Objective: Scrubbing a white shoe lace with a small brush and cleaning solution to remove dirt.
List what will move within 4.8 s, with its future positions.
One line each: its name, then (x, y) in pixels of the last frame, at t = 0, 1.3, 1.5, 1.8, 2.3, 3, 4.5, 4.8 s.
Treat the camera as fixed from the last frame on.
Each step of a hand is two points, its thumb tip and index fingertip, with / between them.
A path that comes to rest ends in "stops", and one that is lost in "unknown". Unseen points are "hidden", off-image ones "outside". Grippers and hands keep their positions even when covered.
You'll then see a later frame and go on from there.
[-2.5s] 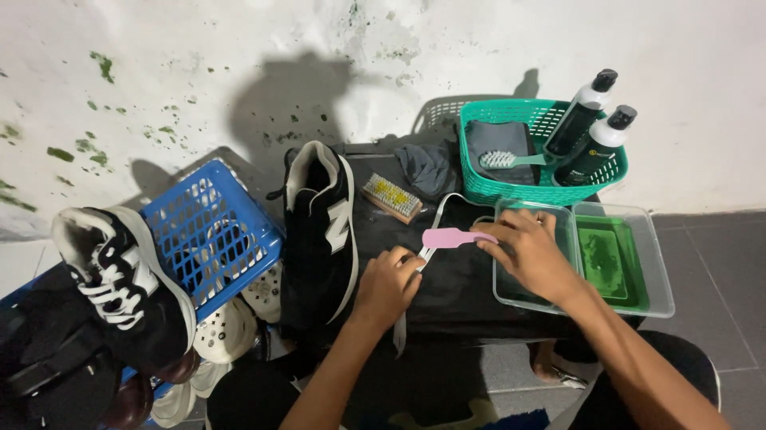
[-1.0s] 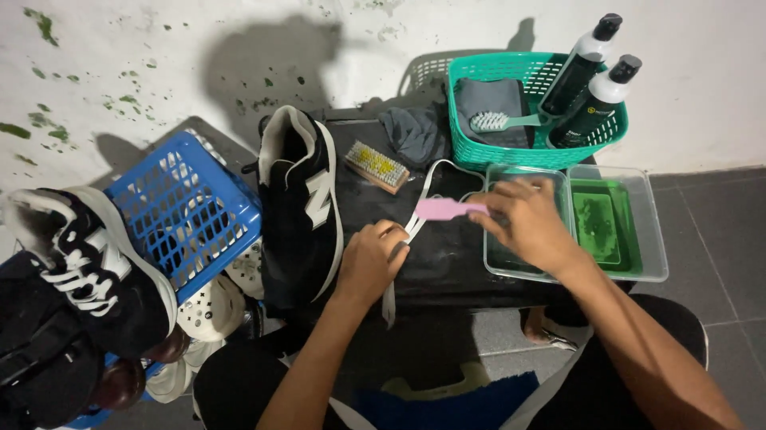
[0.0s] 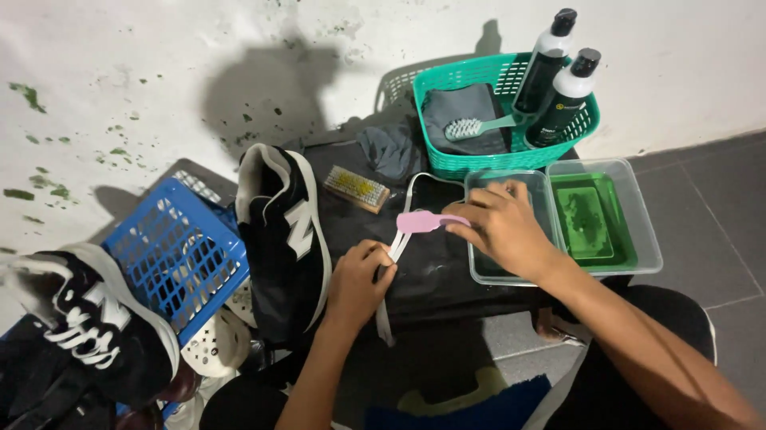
small pink brush: (432, 221) (422, 223) (428, 210) (425, 210) (416, 226) (418, 224) (420, 217) (415, 226)
right hand: (446, 228)/(455, 223) (452, 219)/(445, 216) (453, 215)/(454, 207) (451, 216)/(451, 204) (441, 228)/(437, 222) (442, 227)/(450, 226) (444, 223)/(442, 213) (441, 229)/(437, 223)

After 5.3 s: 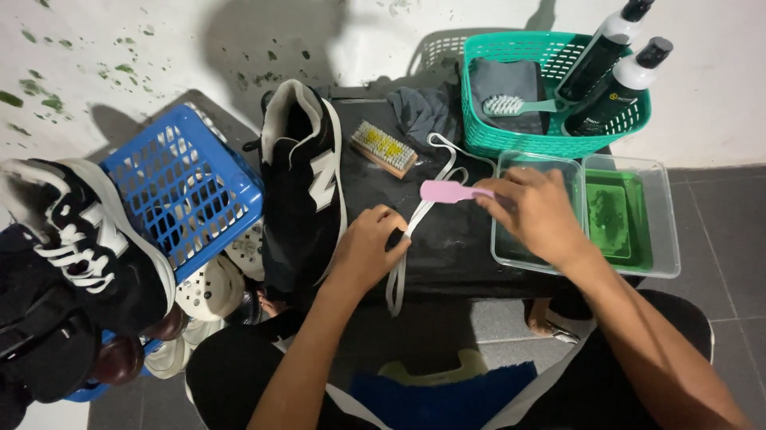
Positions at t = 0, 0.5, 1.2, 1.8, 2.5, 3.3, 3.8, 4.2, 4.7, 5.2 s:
small pink brush: (456, 191) (446, 210) (450, 197) (445, 211) (447, 211) (449, 213) (456, 211) (457, 202) (445, 223) (472, 177)
white shoelace: (419, 215) (413, 229) (414, 220) (420, 199) (424, 197) (423, 200) (421, 200) (417, 207) stops
right hand: (480, 199)/(478, 192) (471, 212)/(461, 205) (478, 200)/(471, 194) (469, 210)/(459, 204) (472, 207)/(464, 201) (473, 211)/(459, 201) (479, 205)/(465, 197) (483, 199)/(471, 189) (470, 218)/(453, 210) (497, 184)/(492, 175)

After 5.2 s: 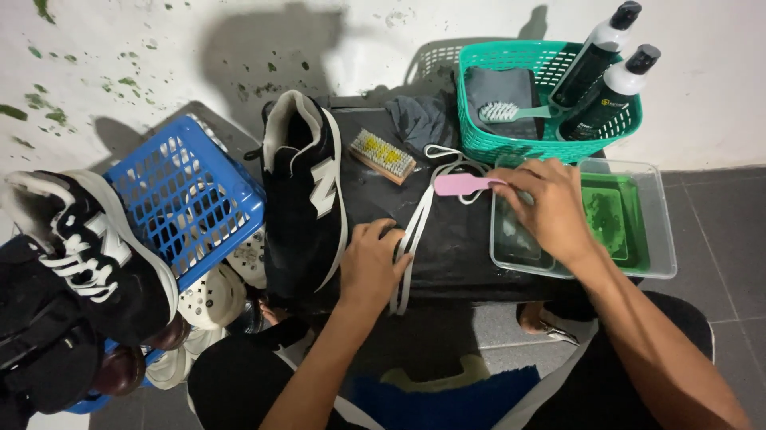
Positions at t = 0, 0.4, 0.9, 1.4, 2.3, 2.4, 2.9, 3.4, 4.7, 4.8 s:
small pink brush: (469, 183) (451, 210) (451, 198) (459, 208) (542, 212) (538, 215) (548, 195) (543, 187) (459, 201) (445, 217)
white shoelace: (420, 213) (426, 200) (418, 221) (422, 219) (427, 206) (429, 205) (428, 207) (427, 208) (422, 220) (432, 200)
right hand: (495, 189)/(489, 181) (475, 210)/(473, 203) (477, 202)/(471, 193) (484, 210)/(479, 201) (578, 193)/(563, 191) (567, 198)/(555, 194) (587, 168)/(573, 173) (584, 164)/(570, 168) (484, 215)/(489, 210) (471, 228)/(471, 226)

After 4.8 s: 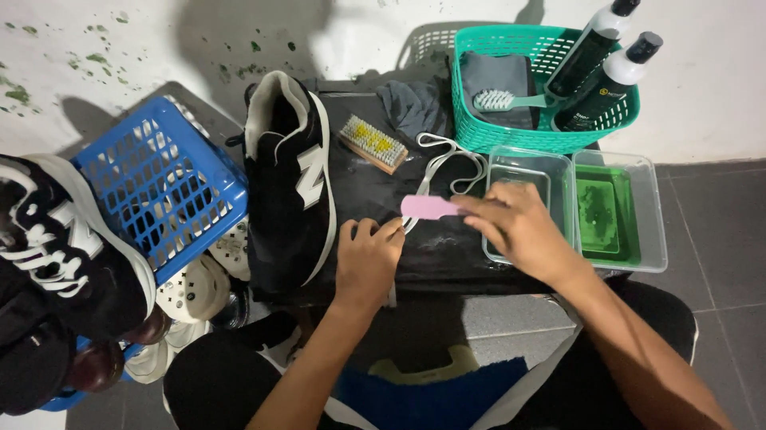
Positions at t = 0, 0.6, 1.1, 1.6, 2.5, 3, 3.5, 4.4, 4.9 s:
small pink brush: (438, 208) (447, 198) (445, 202) (444, 209) (456, 187) (435, 212) (439, 205) (453, 199) (441, 213)
white shoelace: (424, 190) (413, 215) (412, 217) (426, 190) (417, 210) (427, 194) (411, 220) (411, 214) (429, 195)
left hand: (396, 233)/(400, 234) (396, 240)/(399, 241) (391, 244)/(396, 243) (390, 241)/(397, 238) (389, 240)/(397, 241) (390, 241)/(398, 241) (389, 241)/(395, 243) (381, 239)/(385, 240) (394, 242)/(388, 238)
right hand: (465, 220)/(465, 217) (474, 211)/(471, 199) (469, 214)/(472, 210) (469, 213)/(463, 205) (476, 203)/(480, 197) (456, 217)/(457, 214) (462, 218)/(461, 210) (479, 205)/(474, 195) (469, 218)/(463, 207)

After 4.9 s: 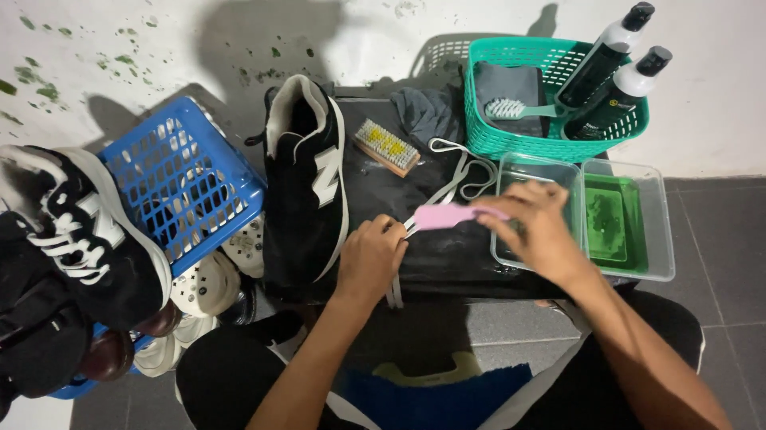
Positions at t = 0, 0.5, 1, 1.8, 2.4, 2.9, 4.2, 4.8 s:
small pink brush: (452, 215) (449, 221) (444, 220) (463, 192) (444, 218) (449, 209) (473, 204) (466, 216)
white shoelace: (440, 198) (440, 201) (439, 199) (425, 214) (438, 199) (420, 222) (425, 211) (425, 207)
right hand: (480, 221)/(474, 211) (474, 224)/(470, 215) (468, 223)/(465, 216) (489, 205)/(487, 196) (466, 228)/(468, 220) (472, 221)/(472, 207) (492, 210)/(497, 198) (481, 223)/(482, 210)

